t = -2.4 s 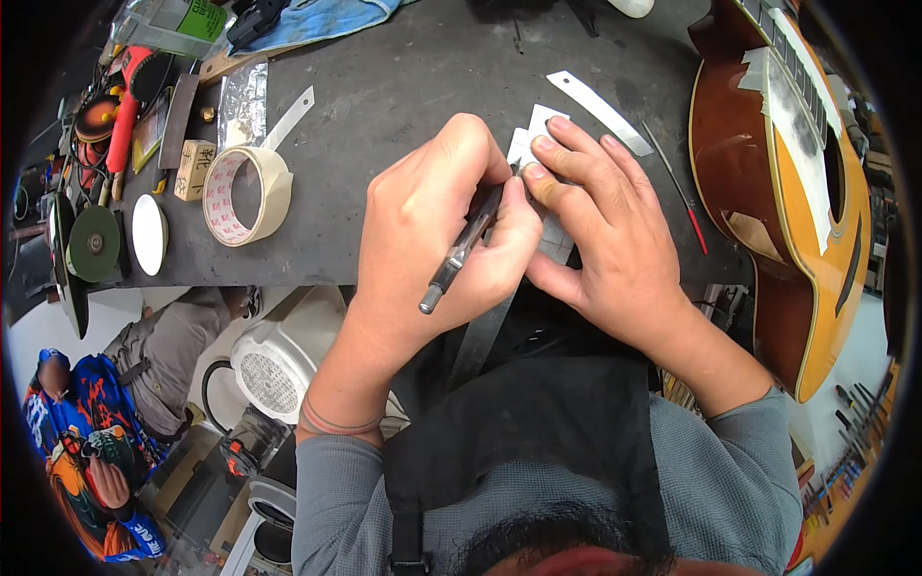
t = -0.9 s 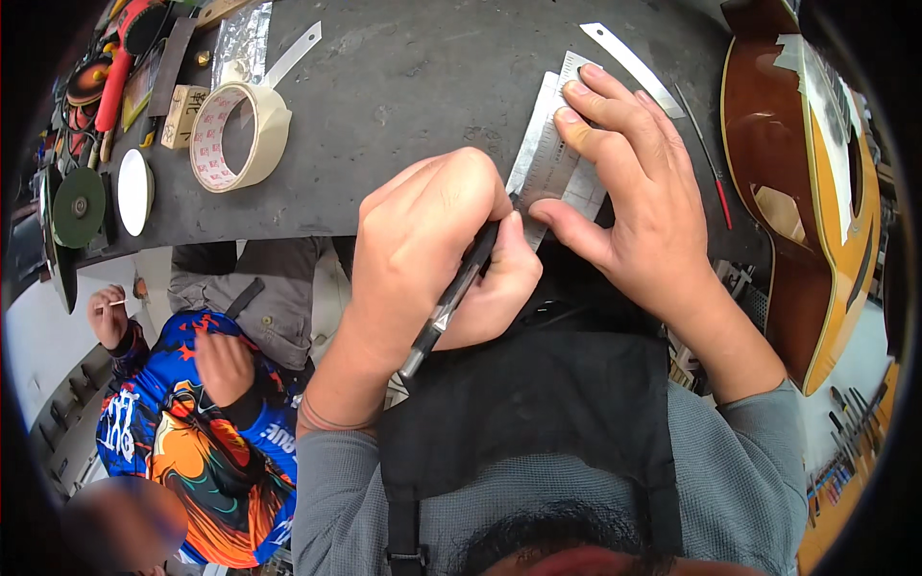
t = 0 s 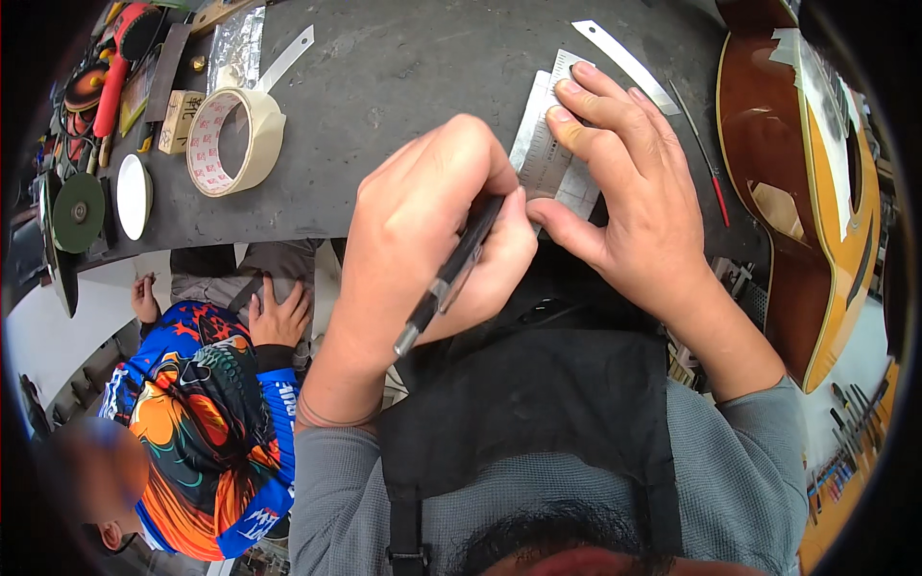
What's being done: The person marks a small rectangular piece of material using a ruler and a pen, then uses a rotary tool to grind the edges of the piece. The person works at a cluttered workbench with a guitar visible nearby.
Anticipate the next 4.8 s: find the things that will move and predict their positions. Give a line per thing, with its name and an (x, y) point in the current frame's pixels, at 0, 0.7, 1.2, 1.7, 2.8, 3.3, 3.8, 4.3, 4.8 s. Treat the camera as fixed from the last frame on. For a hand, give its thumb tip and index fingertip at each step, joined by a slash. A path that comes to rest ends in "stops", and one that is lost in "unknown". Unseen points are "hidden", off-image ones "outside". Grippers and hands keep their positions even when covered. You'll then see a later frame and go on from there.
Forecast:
black pen: (452, 271) (459, 251) (467, 261) (463, 240) (475, 171) (476, 163) (410, 328) (373, 397) (365, 220)
long steel ruler: (530, 216) (531, 200) (526, 200) (530, 207) (509, 232) (505, 231) (509, 227) (405, 142) outside
left hand: (504, 192)/(485, 195) (511, 178)/(485, 180) (507, 187)/(483, 188) (515, 169)/(494, 165) (539, 107)/(517, 105) (543, 100)/(516, 95) (473, 272)/(457, 266) (387, 340)/(367, 367) (391, 141)/(339, 166)
right hand: (552, 204)/(558, 120) (553, 201)/(555, 119) (552, 207)/(554, 119) (556, 201)/(556, 123) (537, 211)/(556, 119) (534, 209)/(553, 114) (537, 210)/(559, 128) (572, 215)/(640, 87) (550, 210)/(612, 99)

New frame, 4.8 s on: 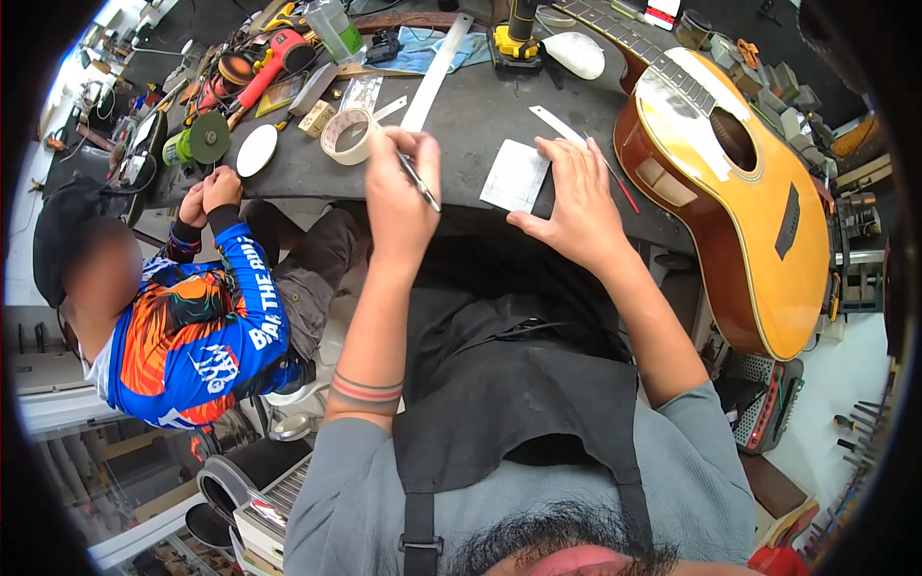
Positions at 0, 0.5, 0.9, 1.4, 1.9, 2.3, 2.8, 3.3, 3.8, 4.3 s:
black pen: (413, 176) (442, 190) (470, 192) (483, 185) (530, 213) (588, 193) (600, 171) stops
small taped rectangular plate: (516, 177) (522, 183) (561, 159) (558, 186) (592, 207) (649, 204) (662, 187) stops
left hand: (434, 141)/(411, 146) (498, 174)/(463, 166) (535, 180)/(495, 158) (542, 220)/(490, 165) (561, 225)/(538, 190) (611, 181)/(591, 169) (625, 166)/(604, 155) stops
right hand: (517, 216)/(543, 140) (536, 225)/(554, 145) (562, 222)/(597, 140) (567, 239)/(584, 166) (605, 241)/(624, 206) (662, 233)/(672, 223) (647, 247)/(685, 211) (639, 255)/(682, 214) stops

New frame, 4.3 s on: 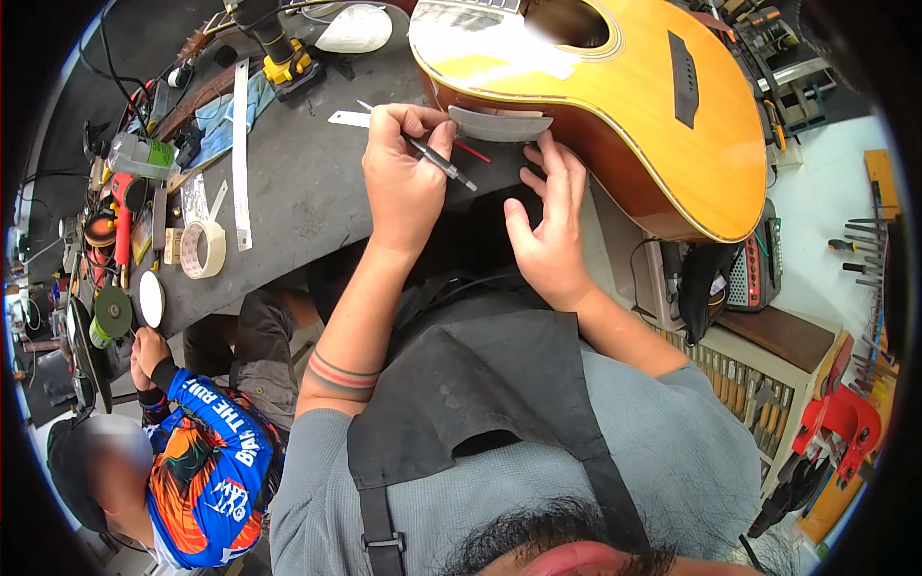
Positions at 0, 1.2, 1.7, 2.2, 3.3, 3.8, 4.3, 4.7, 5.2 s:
black pen: (426, 150) (426, 146) (428, 146) (383, 185) (253, 248) (278, 212) (278, 210) (278, 192) (293, 209)
small taped rectangular plate: (500, 125) (505, 121) (506, 121) (473, 159) (376, 185) (369, 175) stops
left hand: (449, 121)/(418, 130) (452, 116)/(418, 127) (454, 118)/(418, 126) (423, 153)/(379, 156) (242, 198)/(261, 195) (291, 178)/(270, 162) (285, 185)/(264, 162) (295, 168)/(300, 159) (269, 189)/(266, 163)
right hand: (514, 202)/(545, 129) (515, 201)/(549, 127) (517, 200)/(552, 128) (511, 193)/(517, 169) (412, 180)/(399, 145) (480, 240)/(453, 184) unknown

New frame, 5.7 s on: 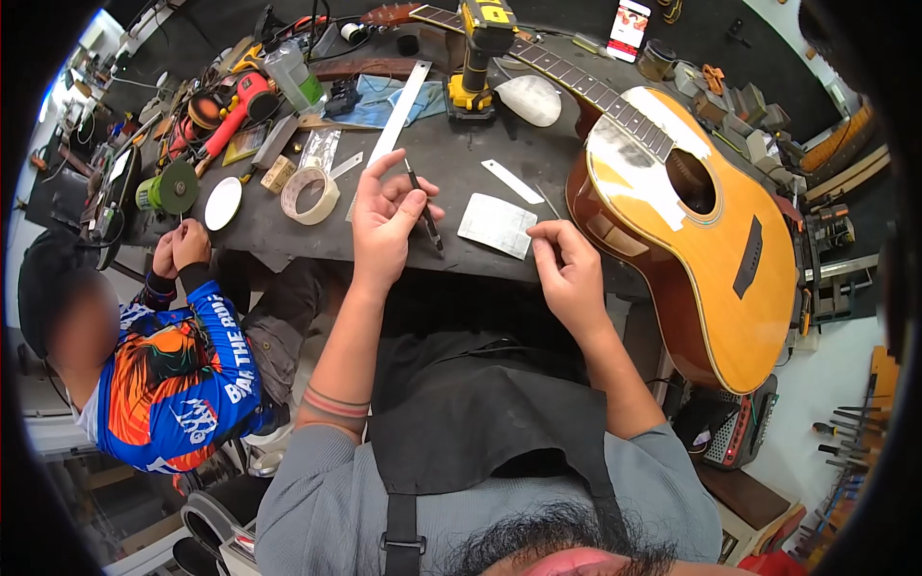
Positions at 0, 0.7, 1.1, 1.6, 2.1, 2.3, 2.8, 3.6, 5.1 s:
black pen: (422, 203) (418, 216) (413, 229) (410, 232) (409, 232) (409, 234) (411, 233) (398, 216) hidden
left hand: (420, 191)/(401, 154) (411, 189)/(397, 159) (412, 188)/(407, 163) (411, 188)/(408, 164) (413, 188)/(410, 164) (413, 188)/(411, 164) (416, 190)/(416, 166) (394, 184)/(388, 166) (567, 478)/(609, 469)
right hand: (537, 241)/(535, 236) (527, 254)/(541, 214) (519, 262)/(531, 205) (516, 265)/(529, 211) (518, 261)/(528, 207) (517, 262)/(528, 206) (524, 259)/(532, 202) (540, 260)/(540, 247) outside

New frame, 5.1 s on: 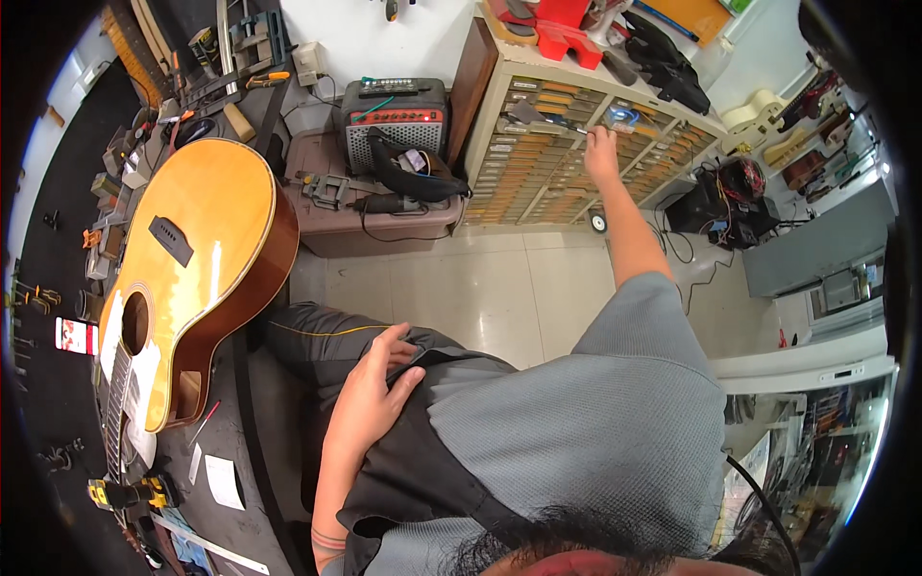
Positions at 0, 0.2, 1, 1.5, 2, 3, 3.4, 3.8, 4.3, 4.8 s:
small cutting disc bit: hidden hidden hidden (438, 191) (325, 332) (265, 472) (258, 484) (248, 493) (246, 505) (239, 505)
left hand: (420, 373)/(404, 326) (422, 366)/(407, 323) (427, 359)/(416, 327) (400, 329)/(394, 298) (345, 336)/(339, 332) (285, 446)/(287, 444) (272, 453)/(278, 452) (259, 466)/(270, 463) (258, 478)/(273, 478) (187, 544)/(186, 539)
right hand: (588, 131)/(588, 129) (578, 122)/(578, 120) (580, 135)/(581, 132) (449, 181)/(440, 180) (342, 319)/(330, 319) (299, 433)/(266, 441) (283, 444)/(257, 457) (269, 462)/(246, 459) (271, 464)/(244, 477) (242, 474)/(233, 472)

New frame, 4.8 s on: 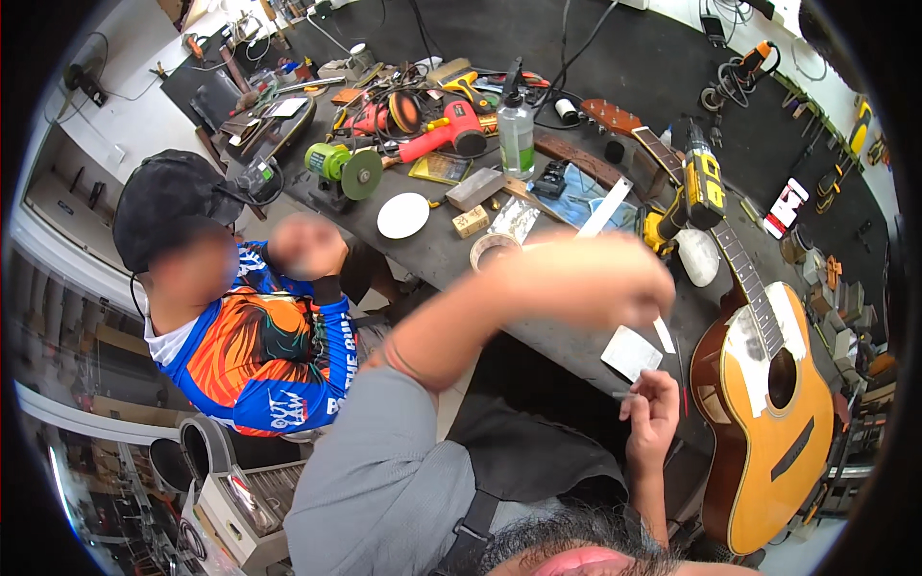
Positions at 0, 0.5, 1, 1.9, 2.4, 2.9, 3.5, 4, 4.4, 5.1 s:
small cutting disc bit: (625, 396) hidden hidden hidden hidden (634, 306) (649, 365) (649, 365) (649, 365) (653, 417)
black and yellow rotary tool: hidden hidden hidden hidden (308, 21) (521, 61) (547, 421) (553, 436) (558, 427) (583, 426)
left hand: (645, 310)/(641, 295) (366, 130)/(368, 131) (354, 148)/(356, 146) (342, 111)/(338, 101) (310, 2)/(294, 11) outside (571, 424)/(579, 403) (558, 449)/(575, 412) (562, 439)/(581, 409) (589, 442)/(610, 399)
right hand: (634, 396)/(640, 385) (632, 390)/(640, 384) (623, 394)/(634, 382) (637, 391)/(644, 380) (632, 375)/(640, 362) (612, 299)/(615, 284) (604, 400)/(602, 395) (589, 430)/(596, 430) (633, 311)/(617, 294) (640, 403)/(647, 386)

